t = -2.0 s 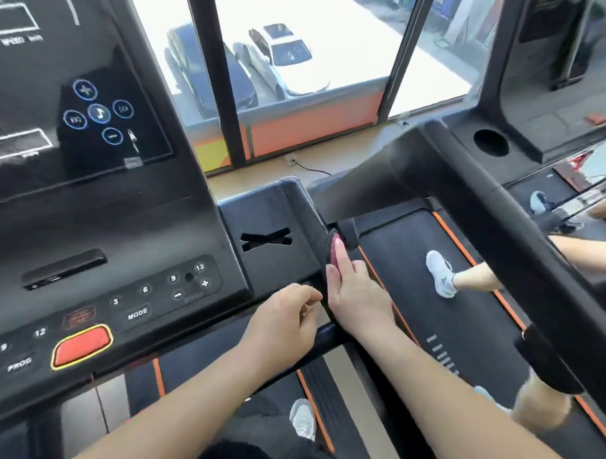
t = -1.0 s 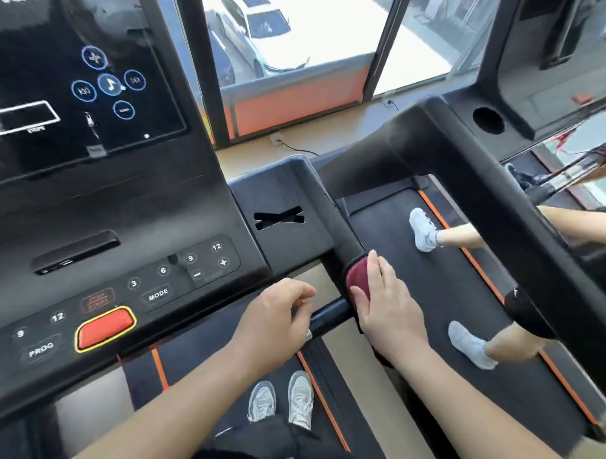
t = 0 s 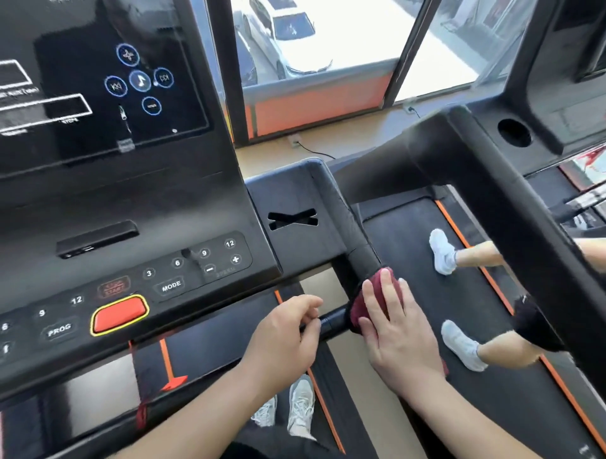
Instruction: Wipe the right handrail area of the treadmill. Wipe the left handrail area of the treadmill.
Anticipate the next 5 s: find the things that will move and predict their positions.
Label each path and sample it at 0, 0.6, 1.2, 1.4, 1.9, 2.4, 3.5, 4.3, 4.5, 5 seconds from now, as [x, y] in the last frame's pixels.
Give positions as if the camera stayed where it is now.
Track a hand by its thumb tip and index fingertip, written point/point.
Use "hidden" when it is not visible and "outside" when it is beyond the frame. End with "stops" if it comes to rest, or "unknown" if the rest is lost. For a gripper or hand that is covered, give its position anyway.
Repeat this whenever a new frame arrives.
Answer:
maroon towel with black trim: [381, 305] [399, 331] [453, 428] [457, 440] outside outside outside outside outside [434, 365]
left hand: [314, 320]/[322, 302] [352, 339]/[366, 323] [476, 455]/[464, 423] [503, 448]/[460, 433] outside outside outside outside outside [390, 351]/[409, 352]
right hand: [364, 319]/[368, 285] [374, 362]/[373, 328] outside outside outside outside outside outside outside [410, 336]/[416, 341]

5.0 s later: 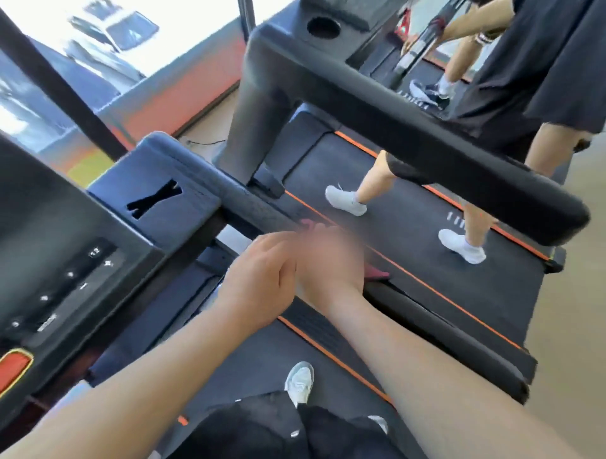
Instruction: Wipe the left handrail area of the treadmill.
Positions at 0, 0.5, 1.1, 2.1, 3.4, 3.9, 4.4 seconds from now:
maroon towel with black trim: [339, 254] [325, 254] [221, 189] [261, 215] [452, 344] [429, 329] [492, 377]
left hand: [285, 260]/[302, 252] [241, 274]/[254, 261] [197, 288]/[208, 269] [281, 203]/[239, 210] [490, 356]/[454, 343] [455, 323]/[427, 317] [492, 390]/[506, 366]
right hand: [307, 240]/[320, 244] [314, 273]/[319, 236] [230, 220]/[224, 190] [308, 230]/[291, 209] [563, 382]/[550, 366] [593, 424]/[577, 405] [534, 383]/[512, 356]

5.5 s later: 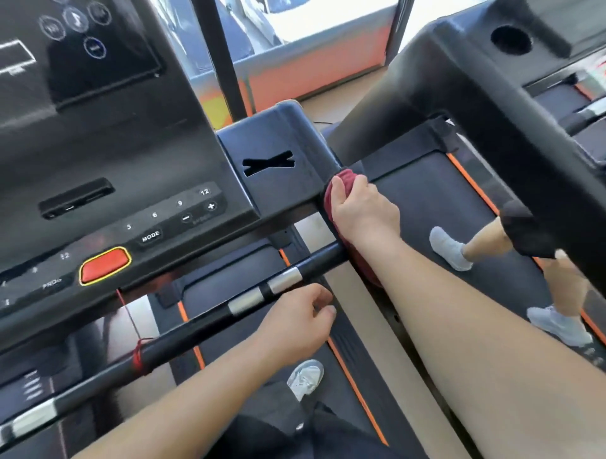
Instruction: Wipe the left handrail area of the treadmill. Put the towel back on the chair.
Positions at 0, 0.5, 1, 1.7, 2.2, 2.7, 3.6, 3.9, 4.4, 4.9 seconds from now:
maroon towel with black trim: [348, 218] [425, 315] outside [425, 328] [472, 403] [505, 455] outside outside hidden hidden
left hand: [329, 304]/[332, 297] [394, 385]/[395, 375] outside [402, 264]/[366, 287] [520, 400]/[436, 355] outside outside outside unknown
right hand: [339, 179]/[356, 188] [399, 328]/[419, 283] outside/[517, 423] [535, 301]/[480, 305] outside/[604, 438] outside outside outside unknown

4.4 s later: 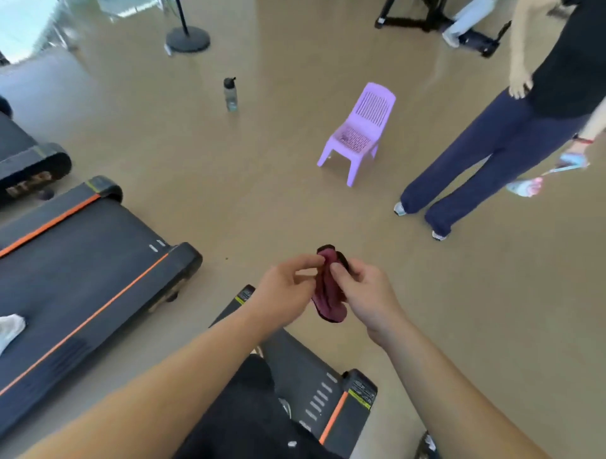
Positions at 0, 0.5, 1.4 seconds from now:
maroon towel with black trim: [329, 284] [360, 157] [384, 98]
left hand: [312, 286]/[325, 259] [346, 153]/[356, 148] [369, 100]/[367, 94]
right hand: [333, 265]/[324, 272] [375, 151]/[374, 164] [404, 91]/[404, 93]

